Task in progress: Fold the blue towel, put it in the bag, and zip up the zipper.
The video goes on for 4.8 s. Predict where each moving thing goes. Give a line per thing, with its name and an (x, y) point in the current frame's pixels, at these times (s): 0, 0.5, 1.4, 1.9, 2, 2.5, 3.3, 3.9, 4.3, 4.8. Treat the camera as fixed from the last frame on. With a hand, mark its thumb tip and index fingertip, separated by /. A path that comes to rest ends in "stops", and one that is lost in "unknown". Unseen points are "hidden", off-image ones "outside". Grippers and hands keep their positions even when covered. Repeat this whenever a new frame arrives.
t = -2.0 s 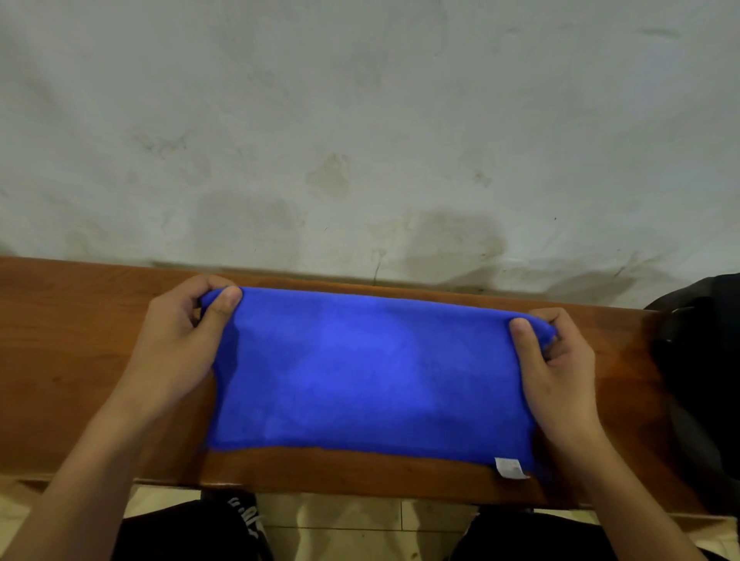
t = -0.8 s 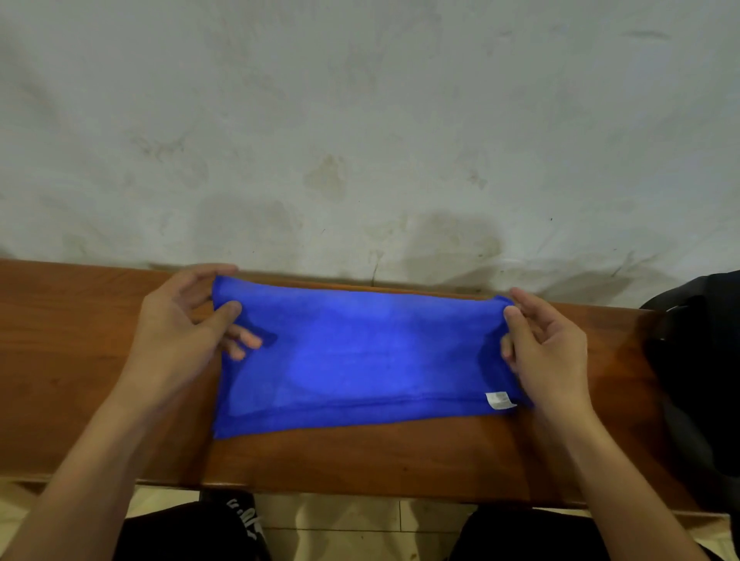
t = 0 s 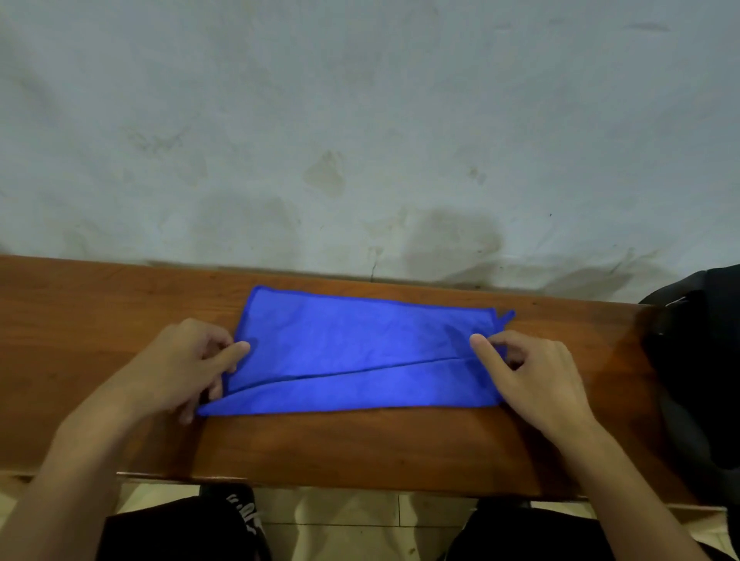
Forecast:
blue towel: (365, 354) (361, 368) (368, 385) (366, 381) (366, 382) (365, 386) (370, 389) (373, 387) (375, 383) (380, 376)
left hand: (248, 344)/(227, 374) (262, 407)/(233, 416) (258, 337)/(277, 300) (253, 295)/(267, 301) (249, 300)/(256, 312) (246, 315)/(253, 327) (261, 336)/(261, 332) (270, 316)/(270, 313) (289, 325)/(286, 320) (261, 304)/(265, 300)
right hand: (478, 336)/(486, 359) (490, 328)/(491, 387) (478, 343)/(478, 305) (497, 316)/(494, 301) (501, 314)/(498, 293) (497, 327)/(491, 341) (492, 333)/(491, 333) (500, 317)/(501, 317) (497, 316)/(505, 311) (509, 312)/(519, 305)

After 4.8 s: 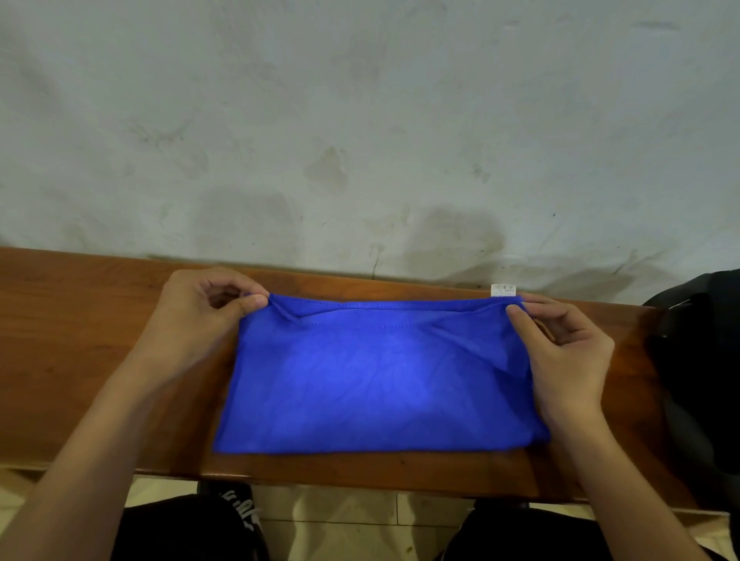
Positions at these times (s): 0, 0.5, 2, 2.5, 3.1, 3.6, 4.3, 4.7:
blue towel: (382, 375) (378, 371) (387, 294) (387, 298) (378, 342) (379, 374) (369, 355) (370, 356)
left hand: (262, 300)/(266, 296) (249, 297)/(264, 287) (228, 245)/(244, 242) (231, 269)/(247, 272) (241, 298)/(250, 304) (239, 386)/(233, 401) (278, 355)/(277, 291) (267, 339)/(275, 296)
right hand: (513, 312)/(522, 305) (523, 307)/(527, 305) (565, 275)/(570, 269) (546, 285)/(546, 284) (523, 309)/(523, 313) (531, 358)/(546, 394) (455, 355)/(454, 332) (386, 373)/(386, 317)

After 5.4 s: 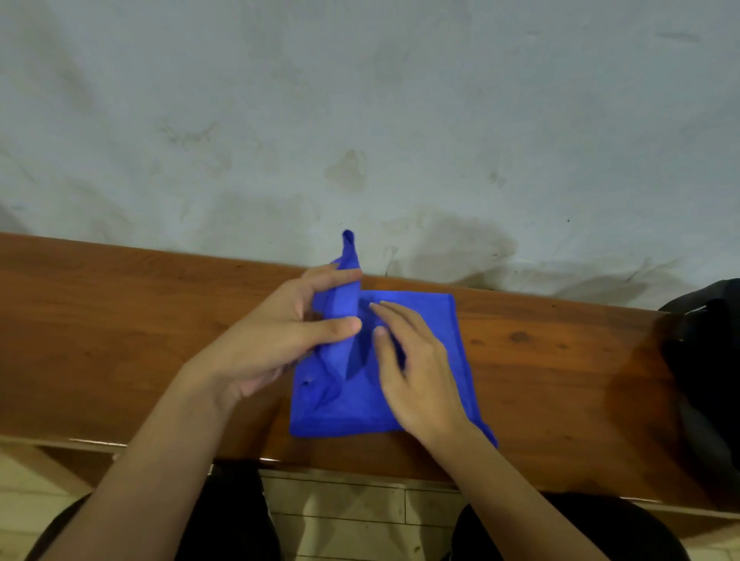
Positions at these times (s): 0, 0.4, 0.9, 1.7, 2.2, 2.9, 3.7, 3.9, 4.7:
blue towel: (368, 364) (388, 369) (404, 373) (423, 428) (421, 428) (430, 407) (429, 399) (437, 402) (438, 364)
left hand: (362, 328)/(367, 277) (429, 345)/(418, 287) (399, 293)/(414, 281) (393, 360)/(391, 334) (376, 349)/(382, 341) (391, 325)/(396, 326) (410, 330)/(419, 302) (430, 378)/(419, 331) (403, 357)/(368, 337)
right hand: (376, 330)/(371, 301) (439, 316)/(421, 321) (442, 324)/(457, 303) (421, 366)/(414, 334) (456, 373)/(456, 361) (485, 348)/(472, 345) (467, 339)/(461, 317) (436, 368)/(419, 329) (455, 347)/(463, 306)

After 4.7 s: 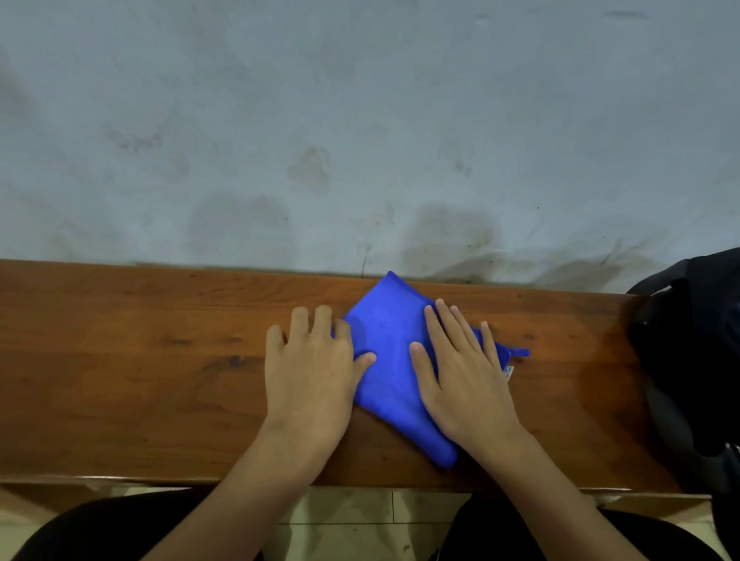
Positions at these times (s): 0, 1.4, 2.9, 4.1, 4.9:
blue towel: (402, 364) (404, 377) (406, 345) (401, 355) (438, 354)
left hand: (366, 360)/(331, 341) (358, 314)/(343, 319) (353, 377)/(371, 321) (357, 366)/(336, 298) (395, 352)/(409, 300)
right hand: (416, 346)/(427, 303) (400, 380)/(388, 325) (410, 342)/(427, 302) (426, 330)/(455, 288) (485, 329)/(473, 299)

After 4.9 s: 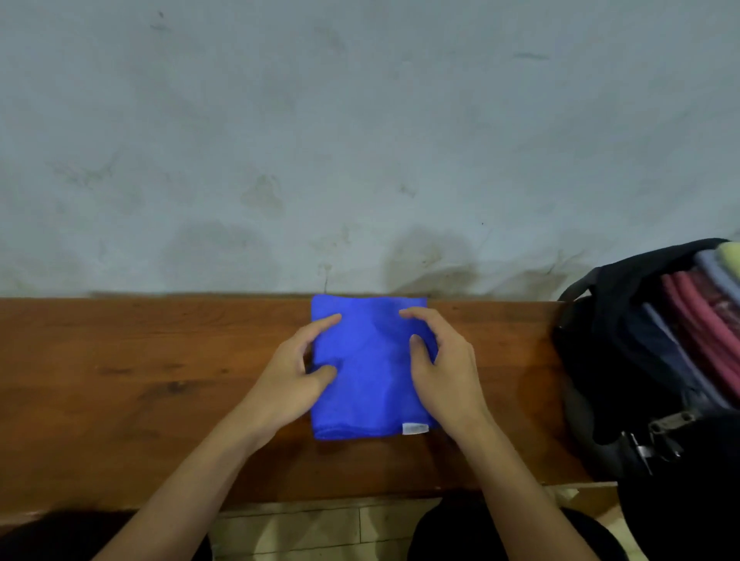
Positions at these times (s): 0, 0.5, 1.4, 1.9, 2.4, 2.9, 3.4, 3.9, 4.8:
blue towel: (372, 367) outside outside outside outside outside outside outside outside
black zippered duffel bag: (659, 399) (659, 399) (659, 399) outside outside outside outside outside outside
left hand: (333, 368)/(345, 317) (560, 299)/(566, 230) outside (714, 224)/(691, 233) outside (677, 280)/(707, 250) (638, 287)/(637, 295) outside outside
right hand: (416, 341)/(402, 313) (653, 268)/(643, 230) outside outside outside outside outside stops

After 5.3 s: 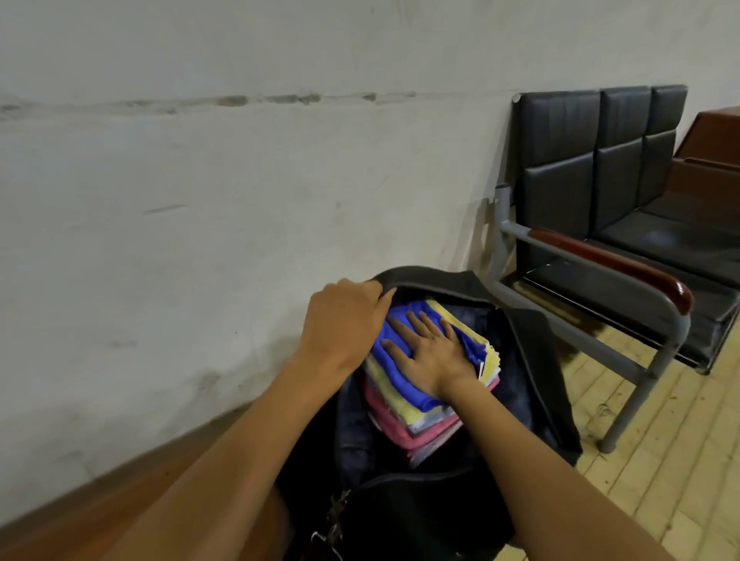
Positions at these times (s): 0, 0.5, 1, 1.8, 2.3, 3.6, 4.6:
blue towel: (419, 353) (416, 370) (416, 370) (416, 370) (416, 370) hidden hidden
black zippered duffel bag: (422, 434) (415, 464) (406, 482) (405, 495) (403, 485) (417, 447) (419, 429)
left hand: (393, 282)/(371, 303) (299, 394)/(284, 432) (336, 502)/(340, 542) (351, 519)/(323, 504) (334, 476)/(345, 482) (319, 425)/(320, 423) (399, 368)/(384, 383)
right hand: (385, 340)/(392, 317) (418, 335)/(414, 349) (325, 485)/(342, 483) (316, 482)/(317, 487) (330, 412)/(318, 396) (460, 300)/(452, 291) (500, 278)/(488, 279)

